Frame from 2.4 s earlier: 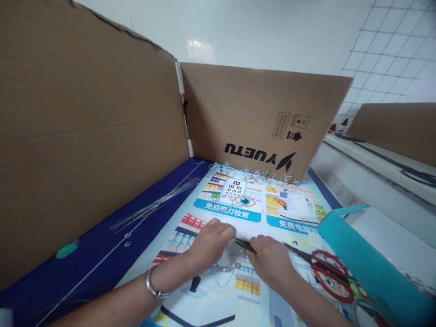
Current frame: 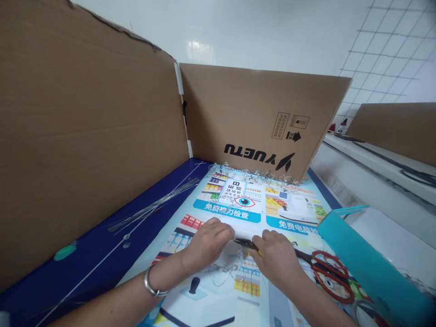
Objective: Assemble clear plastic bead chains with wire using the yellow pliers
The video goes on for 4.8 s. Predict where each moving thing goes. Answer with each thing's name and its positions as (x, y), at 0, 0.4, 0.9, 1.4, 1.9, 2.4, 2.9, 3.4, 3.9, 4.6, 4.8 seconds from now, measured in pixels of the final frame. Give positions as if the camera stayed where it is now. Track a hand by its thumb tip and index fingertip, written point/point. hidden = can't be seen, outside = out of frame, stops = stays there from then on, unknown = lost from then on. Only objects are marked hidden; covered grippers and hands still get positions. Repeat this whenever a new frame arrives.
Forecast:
yellow-handled pliers: (251, 244) (251, 245) (250, 245) (254, 240) (253, 241) (253, 241) (256, 237) stops
clear bead and wire chain: (228, 263) (228, 264) (228, 264) (230, 259) (230, 256) (231, 258) (229, 258) (228, 256) (231, 249) stops
left hand: (226, 235)/(231, 240) (226, 236)/(232, 241) (227, 237)/(232, 242) (225, 236)/(232, 238) (224, 236)/(231, 237) (226, 234)/(231, 236) (232, 232)/(231, 237) (230, 229)/(231, 235) (226, 221)/(227, 226) (228, 224)/(228, 230) (227, 224)/(228, 231)
right hand: (252, 249)/(257, 247) (253, 250)/(258, 248) (252, 250)/(258, 250) (256, 245)/(258, 242) (256, 247)/(258, 242) (256, 246)/(259, 243) (255, 240)/(260, 241) stops

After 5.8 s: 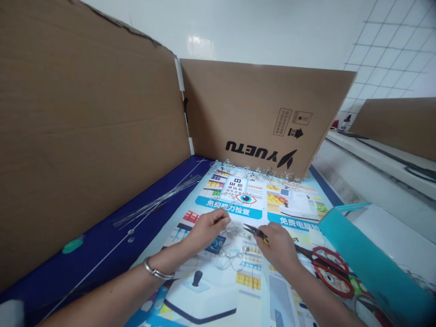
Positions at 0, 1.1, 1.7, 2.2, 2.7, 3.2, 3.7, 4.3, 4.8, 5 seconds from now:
yellow-handled pliers: (258, 233) (258, 231) (259, 232) (258, 233) (253, 240) (259, 233) stops
clear bead and wire chain: (233, 248) (230, 252) (230, 252) (230, 253) (231, 260) (230, 252) stops
left hand: (228, 219)/(228, 224) (195, 244)/(196, 239) (203, 219)/(202, 225) (226, 238)/(227, 246) (233, 254)/(231, 259) (230, 233)/(233, 224) (231, 230)/(232, 231) (227, 229)/(226, 232) (232, 227)/(231, 232) (233, 228)/(232, 232)
right hand: (258, 236)/(260, 233) (258, 235)/(260, 233) (258, 236)/(260, 234) (256, 237)/(258, 237) (254, 245)/(258, 250) (259, 235)/(262, 238) (261, 235)/(262, 236) (261, 236)/(260, 233) stops

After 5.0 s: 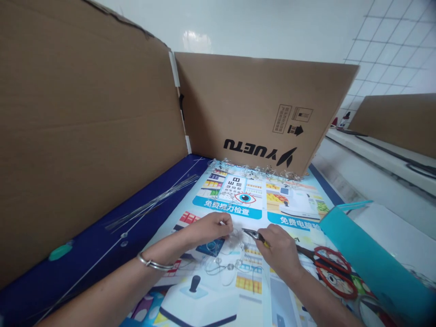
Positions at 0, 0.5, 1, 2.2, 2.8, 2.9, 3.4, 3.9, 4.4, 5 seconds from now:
yellow-handled pliers: (257, 235) (255, 235) (251, 236) (254, 234) (254, 235) (255, 235) (250, 242) stops
clear bead and wire chain: (229, 253) (229, 255) (228, 259) (230, 260) (229, 260) (227, 259) (225, 260) (226, 262) stops
right hand: (260, 238)/(258, 235) (260, 238)/(258, 237) (257, 237)/(256, 236) (256, 238)/(257, 238) (256, 239)/(257, 238) (258, 238)/(258, 237) (256, 244)/(256, 243) stops

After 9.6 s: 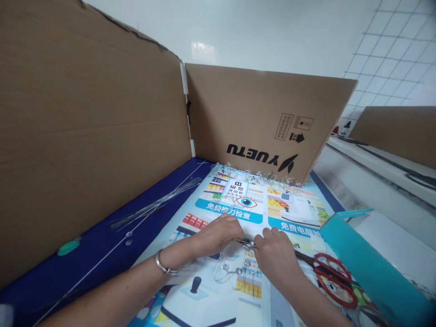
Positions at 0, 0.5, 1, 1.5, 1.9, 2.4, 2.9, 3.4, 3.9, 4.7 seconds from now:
left hand: (235, 235)/(238, 243) (235, 238)/(239, 244) (233, 238)/(239, 244) (235, 237)/(239, 244) (236, 237)/(239, 244) (237, 237)/(239, 244) (237, 237)/(240, 243) (238, 237)/(240, 242) (236, 237)/(240, 244) (235, 226)/(235, 232)

